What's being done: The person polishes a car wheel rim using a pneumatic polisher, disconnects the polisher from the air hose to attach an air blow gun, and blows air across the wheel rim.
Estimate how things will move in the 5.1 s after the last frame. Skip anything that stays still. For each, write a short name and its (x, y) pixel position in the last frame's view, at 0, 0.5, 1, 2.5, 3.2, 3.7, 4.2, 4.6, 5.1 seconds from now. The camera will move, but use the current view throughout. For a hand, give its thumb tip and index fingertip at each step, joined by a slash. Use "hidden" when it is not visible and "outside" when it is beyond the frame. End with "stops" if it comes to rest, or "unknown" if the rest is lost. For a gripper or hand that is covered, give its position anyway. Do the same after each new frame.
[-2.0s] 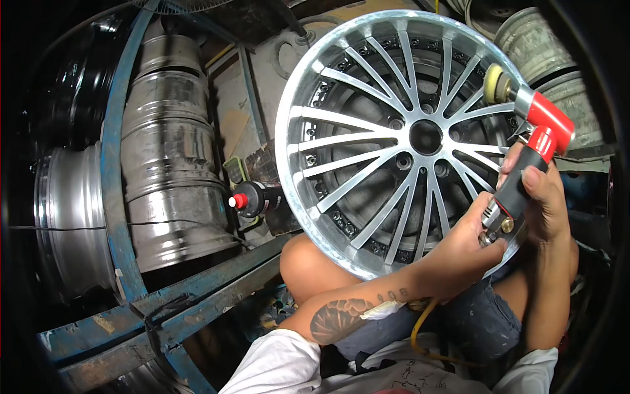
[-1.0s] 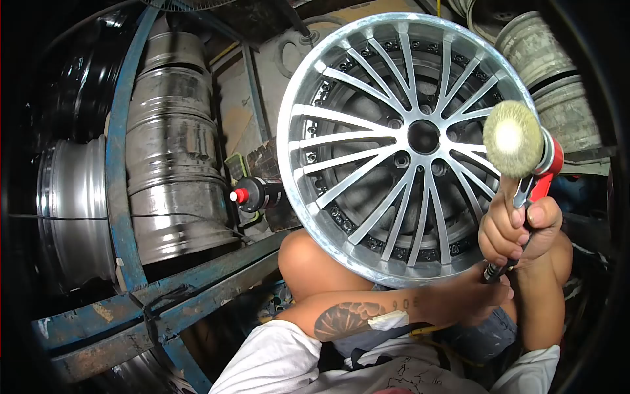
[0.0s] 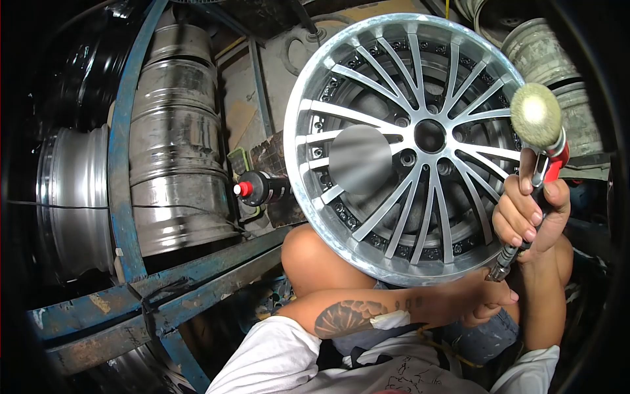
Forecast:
red and black pneumatic polisher: (544, 169) (534, 158) (525, 156) (533, 168) (545, 177) (556, 181) (549, 178) (532, 168) (559, 170)
yellow air hose with metal coupler: (425, 333) (434, 319) (430, 322) (435, 314) (456, 321) (461, 320) (458, 321) (450, 320) (465, 323)
left hand: (513, 295)/(482, 299) (516, 278)/(482, 285) (512, 271)/(482, 281) (512, 272)/(491, 282) (516, 264)/(495, 280) (512, 281)/(492, 287) (515, 263)/(496, 282) (506, 252)/(494, 272) (510, 228)/(508, 231)
right hand: (548, 183)/(530, 185) (543, 158)/(518, 145) (530, 156)/(508, 142) (531, 173)/(512, 161) (535, 189)/(523, 166) (548, 200)/(531, 174) (542, 189)/(525, 156) (518, 170)/(508, 159) (554, 157)/(545, 150)

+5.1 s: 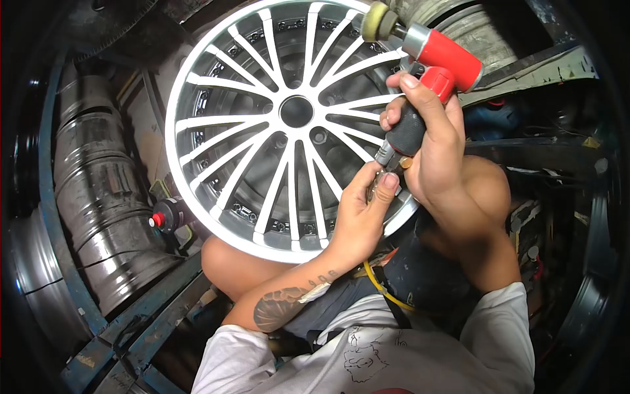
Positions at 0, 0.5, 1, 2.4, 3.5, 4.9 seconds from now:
red and black pneumatic polisher: (428, 91) (450, 75) (486, 84) (464, 85) (474, 100) (468, 92)
yellow air hose with metal coupler: (378, 286) (401, 282) (408, 284) (400, 283) (419, 274) (418, 281)
left hand: (391, 174)/(398, 176) (391, 168)/(411, 196) (417, 202)/(421, 185) (410, 196)/(423, 196) (398, 229)/(426, 215) (422, 220)/(435, 194)
right hand: (412, 78)/(403, 76) (453, 60)/(436, 58) (498, 69)/(489, 62) (478, 74)/(453, 70) (507, 105)/(480, 114) (499, 71)/(475, 66)

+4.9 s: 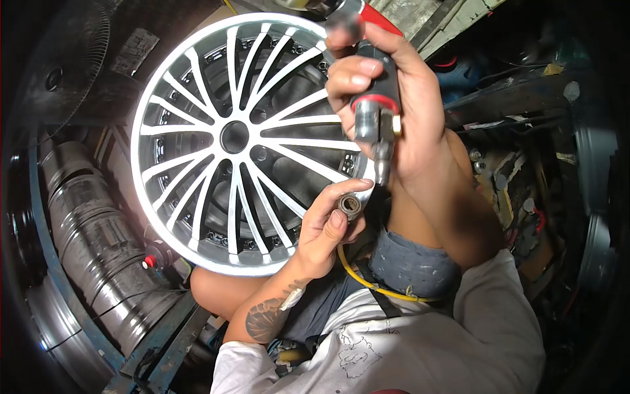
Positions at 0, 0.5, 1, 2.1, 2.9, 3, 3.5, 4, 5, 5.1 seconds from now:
red and black pneumatic polisher: (374, 64) (400, 46) (404, 50) (523, 171) (525, 183) stops
yellow air hose with metal coupler: (356, 277) (367, 293) (377, 302) (389, 327) (363, 331) (371, 331) (368, 351) (348, 353) (335, 347) (336, 345)
orange-red air blow gun: hidden hidden hidden (540, 222) (533, 237) (516, 253) (482, 220) (471, 271) (321, 200) (301, 194)
left hand: (339, 215)/(363, 182) (329, 219)/(361, 192) (359, 214)/(371, 174) (401, 238)/(400, 242) (405, 264)/(413, 251) (403, 260)/(412, 248) (406, 302)/(416, 276) (383, 304)/(385, 285) (374, 289)/(381, 255) (370, 284)/(368, 240)
right hand: (374, 28)/(343, 38) (422, 20)/(410, 28) (438, 22)/(418, 26) (522, 176)/(531, 176) (536, 231)/(542, 222) (526, 245)/(523, 231) (515, 188)/(506, 194) (512, 245)/(503, 230) (300, 210)/(303, 185) (280, 206)/(286, 184)

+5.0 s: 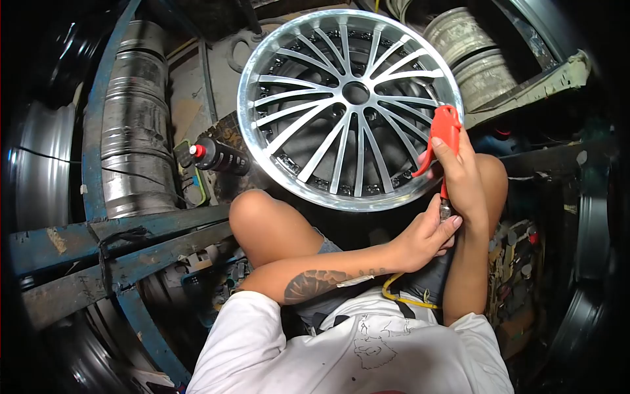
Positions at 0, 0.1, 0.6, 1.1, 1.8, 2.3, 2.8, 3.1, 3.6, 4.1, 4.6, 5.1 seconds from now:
yellow air hose with metal coupler: (387, 291) (388, 289) (395, 244) (376, 239) (449, 312) (429, 316) (407, 253) (403, 242) (404, 235) (368, 207) (362, 210) (374, 209)
orange-red air blow gun: (444, 143) (431, 135) (345, 74) (310, 84) (401, 221) (473, 199) (401, 93) (356, 78) (341, 79) (318, 60) (310, 64) (309, 70)
left hand: (459, 218)/(458, 206) (455, 216)/(453, 191) (403, 145)/(389, 117) (373, 127)/(362, 122) (452, 310)/(455, 281) (456, 296)/(466, 247) (434, 189)/(429, 150) (413, 164)/(398, 125) (404, 160)/(386, 122) (358, 115)/(349, 106) (354, 111)/(342, 104) (358, 120)/(345, 110)
right hand: (439, 136)/(435, 130) (425, 129)/(422, 125) (335, 71)/(338, 72) (295, 83)/(303, 89) (398, 226)/(394, 215) (467, 195)/(467, 194) (396, 91)/(404, 93) (351, 80)/(361, 80) (333, 81)/(337, 85) (312, 58)/(318, 64) (302, 61)/(307, 68) (301, 71)/(306, 80)

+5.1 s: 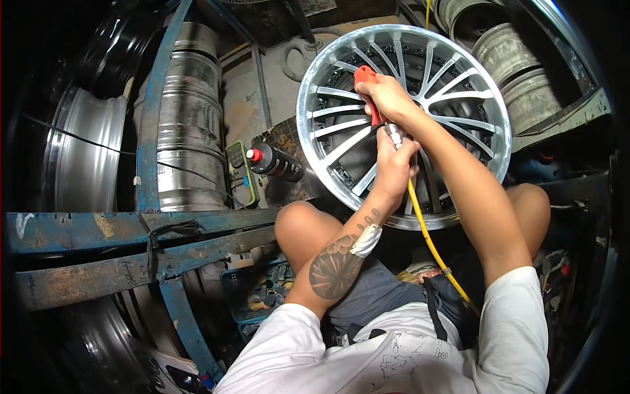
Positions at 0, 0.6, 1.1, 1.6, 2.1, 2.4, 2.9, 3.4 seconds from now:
yellow air hose with metal coupler: (423, 229) (443, 245) (454, 255) (482, 268) (551, 288) (584, 281) (572, 254) (542, 201)
orange-red air blow gun: (368, 87) (362, 116) (370, 129) (397, 171) (482, 213) (526, 196) (525, 138) (472, 65)
left hand: (415, 142)/(403, 130) (431, 176)/(417, 154) (442, 199)/(429, 172) (470, 262)/(464, 218) (464, 315)/(492, 290) (466, 301)/(478, 290) (461, 289)/(471, 280) (441, 302)/(458, 297)
right hand: (361, 87)/(365, 96) (354, 115)/(358, 123) (362, 130)/(366, 139) (391, 175)/(395, 184) (476, 222)/(475, 224) (524, 206)/(525, 206) (526, 147)/(532, 139) (474, 71)/(479, 62)

